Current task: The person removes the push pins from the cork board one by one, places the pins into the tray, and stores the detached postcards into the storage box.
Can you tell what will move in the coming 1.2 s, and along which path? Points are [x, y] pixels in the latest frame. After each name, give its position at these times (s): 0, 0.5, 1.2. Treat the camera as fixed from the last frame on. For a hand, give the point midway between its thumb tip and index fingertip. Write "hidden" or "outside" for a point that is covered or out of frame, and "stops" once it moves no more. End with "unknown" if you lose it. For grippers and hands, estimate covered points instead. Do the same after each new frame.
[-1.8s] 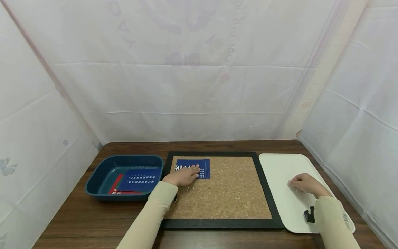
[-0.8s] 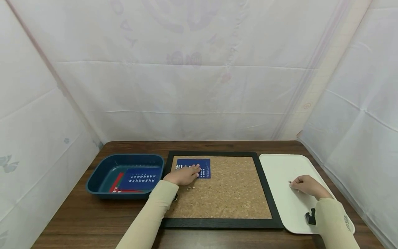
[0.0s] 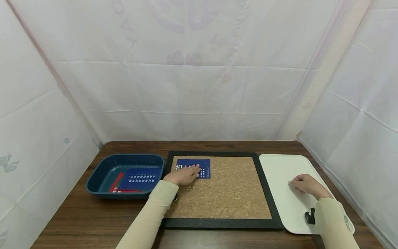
right hand: [289, 185] [281, 179] [256, 166]

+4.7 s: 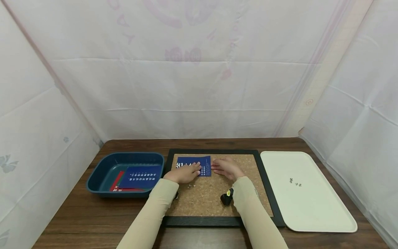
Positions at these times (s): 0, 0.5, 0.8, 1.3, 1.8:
right hand: [208, 162] [205, 164] [203, 166] [204, 169] [205, 170]

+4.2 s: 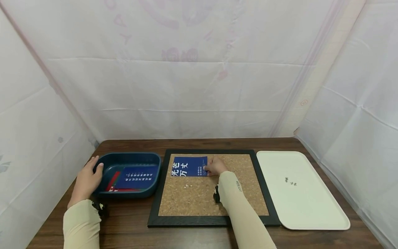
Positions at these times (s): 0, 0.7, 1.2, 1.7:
left hand: [93, 159] [82, 170] stops

